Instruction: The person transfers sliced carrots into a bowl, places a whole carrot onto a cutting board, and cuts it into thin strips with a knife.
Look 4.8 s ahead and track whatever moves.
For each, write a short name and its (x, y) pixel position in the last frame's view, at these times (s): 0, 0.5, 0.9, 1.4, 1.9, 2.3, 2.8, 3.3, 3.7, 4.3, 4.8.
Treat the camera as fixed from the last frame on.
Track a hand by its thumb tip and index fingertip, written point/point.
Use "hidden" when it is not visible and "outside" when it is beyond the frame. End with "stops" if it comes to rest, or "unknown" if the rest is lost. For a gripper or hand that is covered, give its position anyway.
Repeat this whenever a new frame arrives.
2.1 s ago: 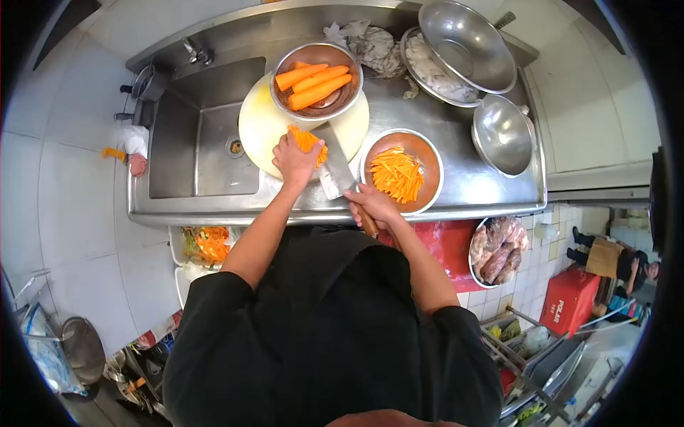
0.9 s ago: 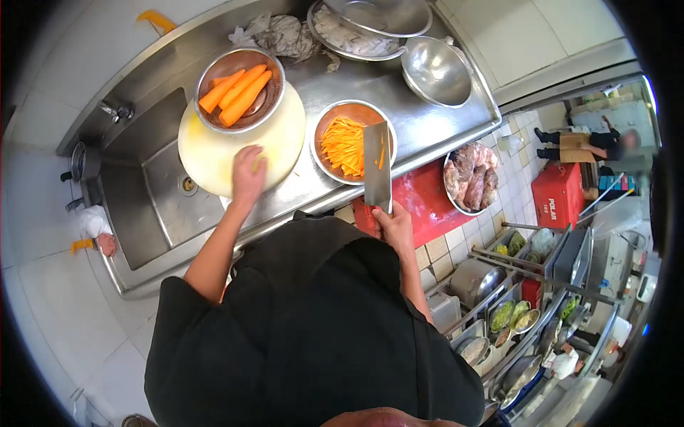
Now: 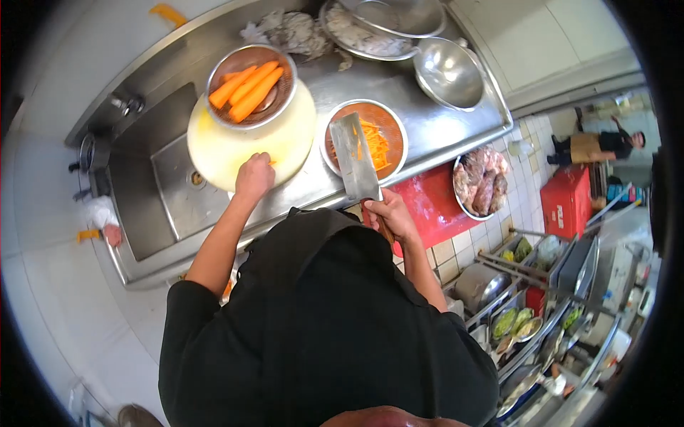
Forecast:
cleaver with wooden handle: (356, 160) (390, 179) (399, 181) (411, 168) (423, 172) (406, 163) (391, 162) (380, 165) (383, 165) (354, 156) (317, 161)
round white cutting board: (251, 132) (251, 132) (251, 132) (251, 132) (251, 132) (251, 132) (251, 132) (251, 129) (249, 127) (256, 135) (265, 137)
left hand: (266, 167)/(266, 166) (271, 151)/(270, 151) (349, 151)/(353, 144) (411, 189)/(415, 148) (357, 151)/(363, 137) (310, 157)/(312, 149) (274, 159)/(282, 151) (212, 146)/(191, 134) (194, 138)/(193, 139) (201, 154)/(201, 161) (211, 164)/(209, 176)
right hand: (366, 204)/(365, 202) (383, 219)/(382, 217) (390, 217)/(389, 216) (392, 204)/(390, 205) (403, 207)/(402, 204) (390, 203)/(390, 203) (383, 206)/(381, 203) (375, 210)/(374, 206) (377, 210)/(375, 205) (359, 202)/(360, 188) (340, 204)/(340, 191)

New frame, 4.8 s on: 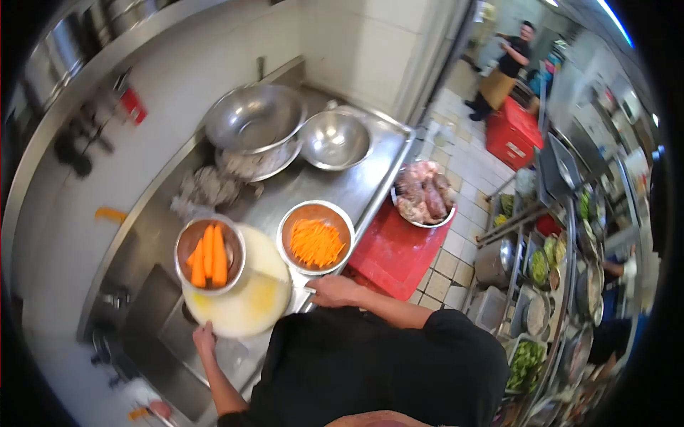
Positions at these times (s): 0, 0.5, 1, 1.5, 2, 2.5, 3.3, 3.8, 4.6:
short tapered peeled carrot: (191, 259) (191, 259) (191, 259) (197, 254) (202, 249) (178, 267) (245, 312) stops
left hand: (208, 321)/(213, 330) (208, 320)/(201, 315) (199, 274)/(189, 266) (194, 257)/(193, 246) (201, 262)/(202, 247) (179, 275)/(174, 259) (247, 306)/(234, 308) (228, 287)/(221, 283) (227, 286)/(218, 276)

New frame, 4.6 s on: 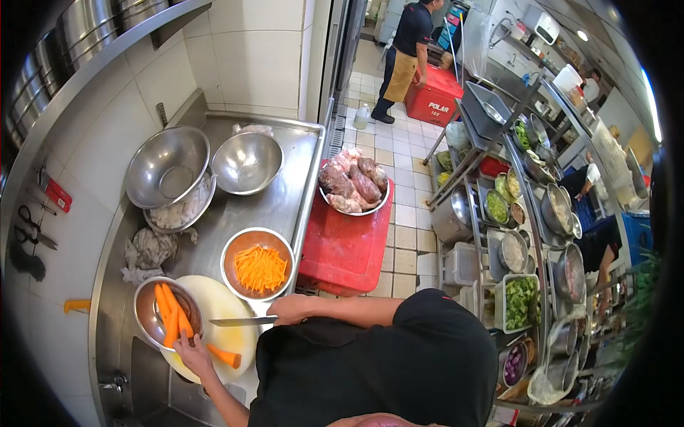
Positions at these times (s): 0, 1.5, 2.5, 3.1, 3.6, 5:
left hand: (195, 337)/(184, 332) (228, 359)/(223, 351) (242, 363)/(223, 352) (241, 363)/(223, 353) (241, 362)/(223, 352) outside
right hand: (278, 325)/(275, 317) (280, 343)/(277, 332) (280, 348)/(279, 336) stops

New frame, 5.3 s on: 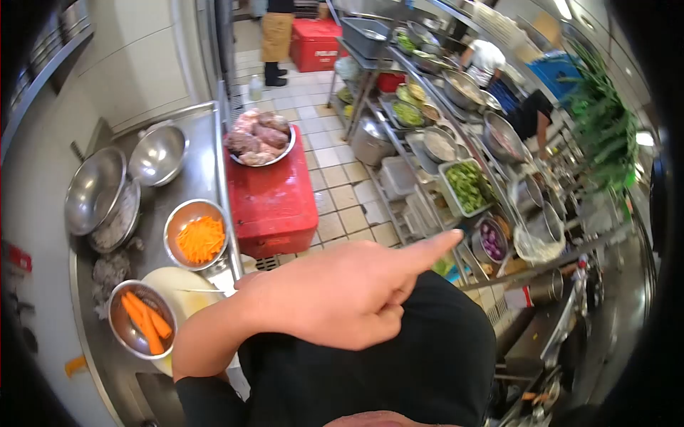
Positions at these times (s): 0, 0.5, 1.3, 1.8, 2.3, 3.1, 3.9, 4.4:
cleaver with wooden handle: (205, 290) (214, 286) (215, 295) (220, 264) (233, 248) (222, 290) (217, 303) (219, 304)
left hand: (383, 308)/(450, 226) (187, 333)/(175, 319) (191, 328)/(182, 322) (206, 273)/(186, 263) (179, 262)/(169, 255) (205, 353)/(198, 350) (210, 350)/(197, 344) (166, 346)/(164, 344)
right hand: (245, 307)/(241, 300) (248, 292)/(248, 285) (242, 298)/(250, 296) (249, 278)/(253, 279) (260, 266)/(260, 264) (253, 297)/(254, 289) (246, 302)/(249, 295) (245, 304)/(246, 297)

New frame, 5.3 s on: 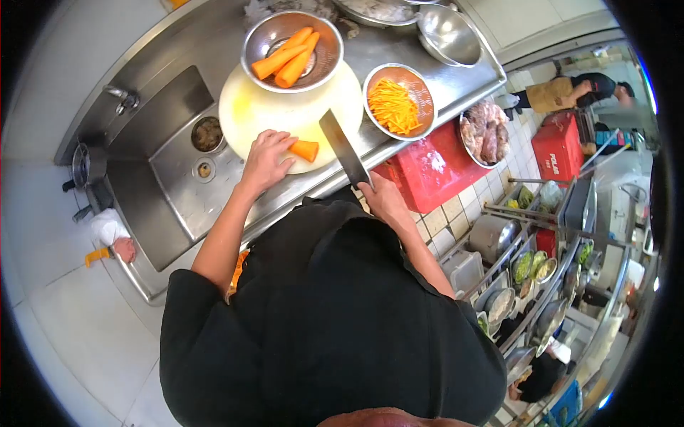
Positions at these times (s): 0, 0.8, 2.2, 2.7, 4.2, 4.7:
cleaver with wooden handle: (344, 148) (340, 149) (323, 141) (322, 142) (310, 131) (317, 135)
left hand: (290, 156)/(292, 137) (299, 151)/(302, 134) (310, 149)/(304, 136) (310, 150)/(304, 137) (311, 149)/(305, 137) (305, 147)/(301, 137)
right hand: (361, 183)/(364, 178) (365, 184)/(368, 180) (361, 171)/(369, 171) (361, 173)/(363, 172) (340, 161)/(346, 161) (350, 166)/(359, 167)

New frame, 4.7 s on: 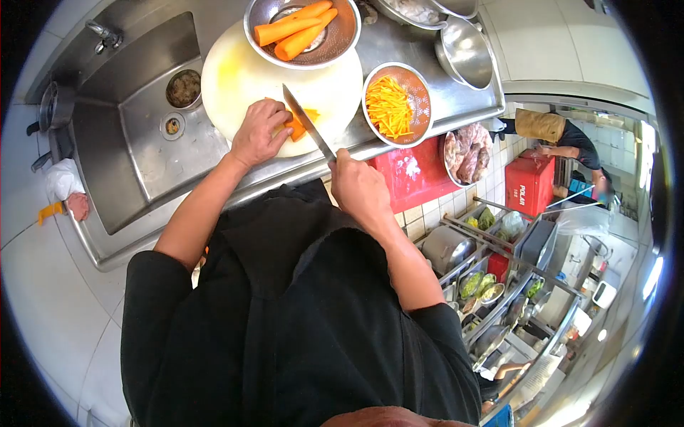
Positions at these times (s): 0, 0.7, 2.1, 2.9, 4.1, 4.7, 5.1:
cleaver with wooden handle: (308, 123) (297, 119) (298, 115) (305, 133) (302, 131) (294, 119) (300, 130)
right hand: (336, 165)/(344, 169) (324, 163)/(326, 162) (319, 153)/(327, 155) (343, 182)/(345, 181) (330, 177)/(336, 179) (319, 162)/(324, 161) (329, 175)/(334, 177)

